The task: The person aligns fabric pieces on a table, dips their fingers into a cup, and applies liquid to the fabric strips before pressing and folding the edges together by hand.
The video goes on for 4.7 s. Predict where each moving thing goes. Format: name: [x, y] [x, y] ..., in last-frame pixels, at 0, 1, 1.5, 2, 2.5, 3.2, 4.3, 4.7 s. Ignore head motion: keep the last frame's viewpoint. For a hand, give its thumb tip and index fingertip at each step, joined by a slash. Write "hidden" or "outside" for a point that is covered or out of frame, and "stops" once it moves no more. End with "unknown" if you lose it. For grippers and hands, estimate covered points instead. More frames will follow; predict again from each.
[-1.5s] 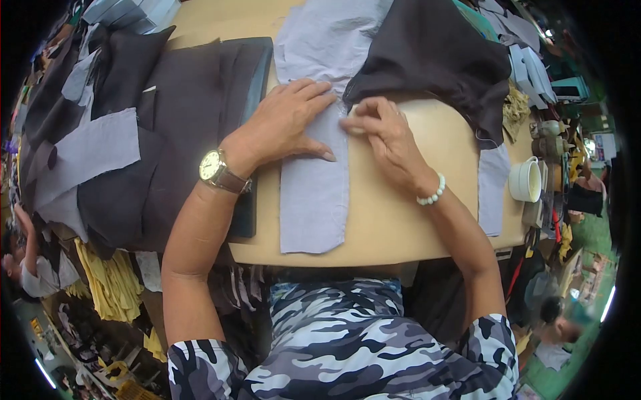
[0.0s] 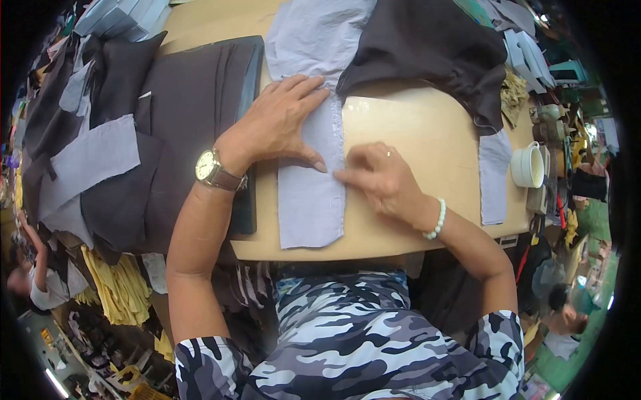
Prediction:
dark brown fabric piece with lavender strips: [391, 48] [391, 48] [391, 48] [391, 48] [370, 50] stops
left hand: [316, 164]/[326, 87] [300, 169]/[290, 114] [298, 197]/[275, 188] [305, 204]/[291, 179] [315, 232]/[329, 207] [295, 206]/[294, 183] [324, 243]/[329, 231] [323, 245]/[326, 235]
right hand: [361, 180]/[341, 173] [526, 183]/[534, 172] [528, 176]/[533, 176] [446, 173]/[428, 161] [375, 148]/[350, 135] [329, 189]/[318, 139] [360, 190]/[338, 190] [359, 176]/[337, 173]

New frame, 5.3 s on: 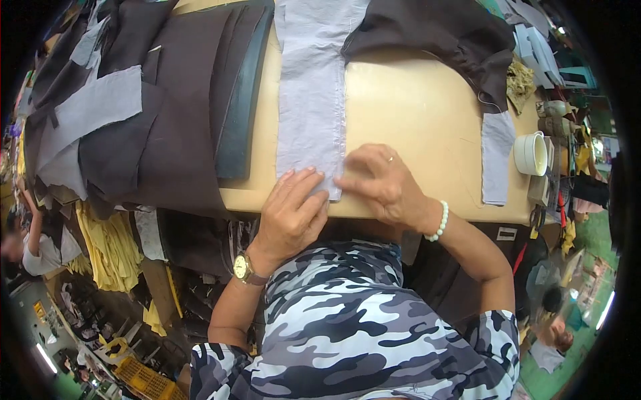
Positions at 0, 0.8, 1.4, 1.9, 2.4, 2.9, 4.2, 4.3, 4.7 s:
dark brown fabric piece with lavender strips: [391, 27] [391, 27] [391, 27] [391, 27] [391, 27] [398, 14] [403, 21] [405, 20] [397, 2]
left hand: [320, 202]/[325, 193] [306, 210]/[313, 200] [306, 208]/[313, 200] [308, 208]/[315, 199] [308, 81]/[277, 43] outside [477, 124]/[454, 151] [485, 97]/[492, 134] [476, 38]/[476, 41]
right hand: [361, 184]/[342, 174] [361, 184]/[344, 163] [358, 219]/[343, 198] [359, 219]/[353, 199] [495, 176]/[508, 153] [494, 171]/[517, 151] [509, 158]/[526, 139] [513, 164]/[532, 144] [486, 150]/[512, 139]

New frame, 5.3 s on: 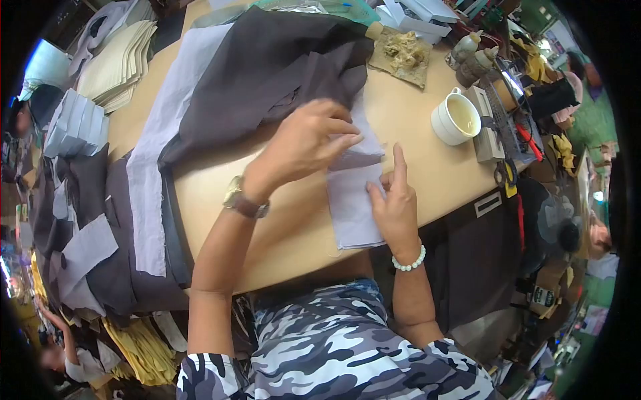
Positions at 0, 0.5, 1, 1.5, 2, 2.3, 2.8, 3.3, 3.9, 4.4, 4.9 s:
left hand: [352, 138]/[352, 131] [331, 96]/[329, 88] [333, 141]/[334, 120] [330, 133]/[329, 112] unknown
right hand: [373, 185]/[400, 145] [380, 199]/[397, 162] [347, 144]/[358, 100] [487, 139]/[482, 115] [482, 134]/[472, 119] [489, 143]/[480, 132] [363, 156]/[334, 136] [352, 153]/[330, 130] [347, 154]/[328, 135] [346, 155]/[329, 137] [341, 160]/[329, 142]

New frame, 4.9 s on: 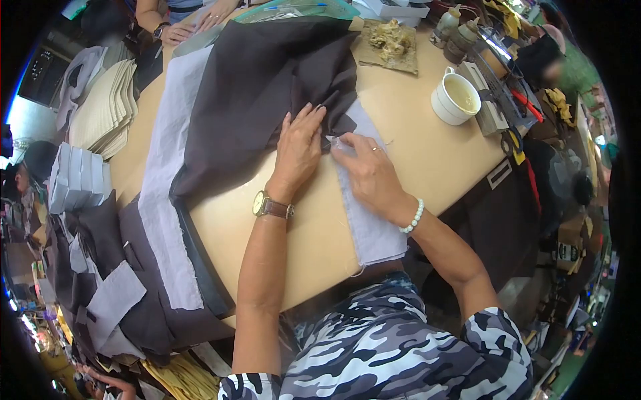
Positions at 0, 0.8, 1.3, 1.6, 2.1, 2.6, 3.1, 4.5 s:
right hand: [354, 165]/[339, 149] [359, 185]/[342, 170] [377, 187]/[356, 180] [492, 115]/[479, 95] [488, 104]/[480, 97] [388, 161]/[362, 162] [362, 165]/[340, 166] [368, 232]/[350, 221]

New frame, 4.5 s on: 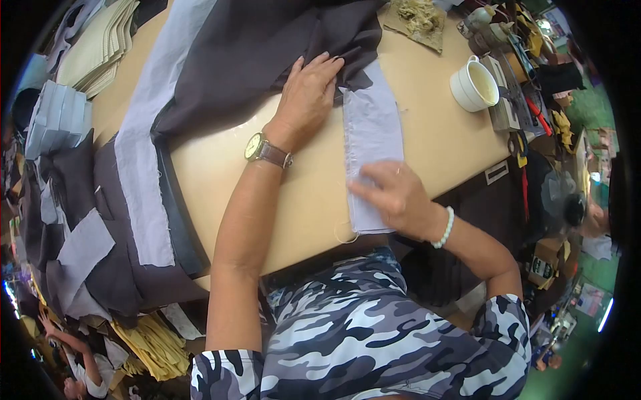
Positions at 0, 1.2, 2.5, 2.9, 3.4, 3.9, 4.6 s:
right hand: [374, 198]/[357, 182] [498, 101]/[489, 87] [378, 214]/[359, 207] [377, 195]/[361, 181] [377, 213]/[367, 197] [374, 220]/[360, 194] [438, 157]/[443, 129]

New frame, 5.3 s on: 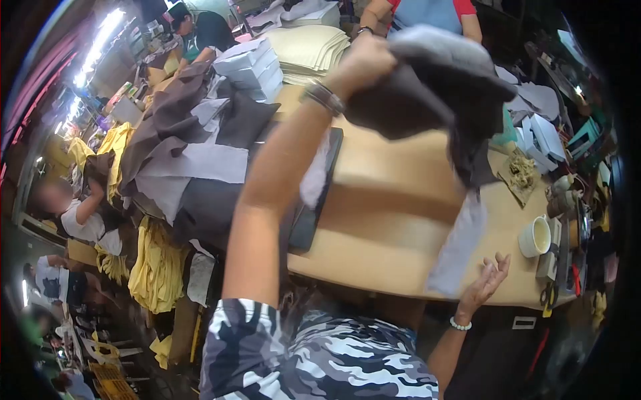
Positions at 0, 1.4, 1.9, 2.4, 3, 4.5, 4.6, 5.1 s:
dark brown fabric piece with lavender strips: [421, 95] [214, 118] stops
dark brown fabric piece with lavender strips: hidden hidden hidden [245, 300] [133, 183] [391, 188] [395, 177] [395, 189]
left hand: [393, 61]/[393, 61] [381, 362]/[435, 355] [170, 253]/[166, 248] [267, 287]/[258, 288] [97, 178]/[102, 159] [270, 190]/[271, 182] [244, 156]/[249, 151] [244, 119]/[250, 108]
right hand: [492, 265]/[507, 255] [495, 267]/[510, 259] [438, 255]/[454, 231] [423, 244]/[439, 226] [421, 248]/[438, 227] [560, 213]/[561, 174] [592, 209]/[593, 171] [598, 175]/[602, 145]

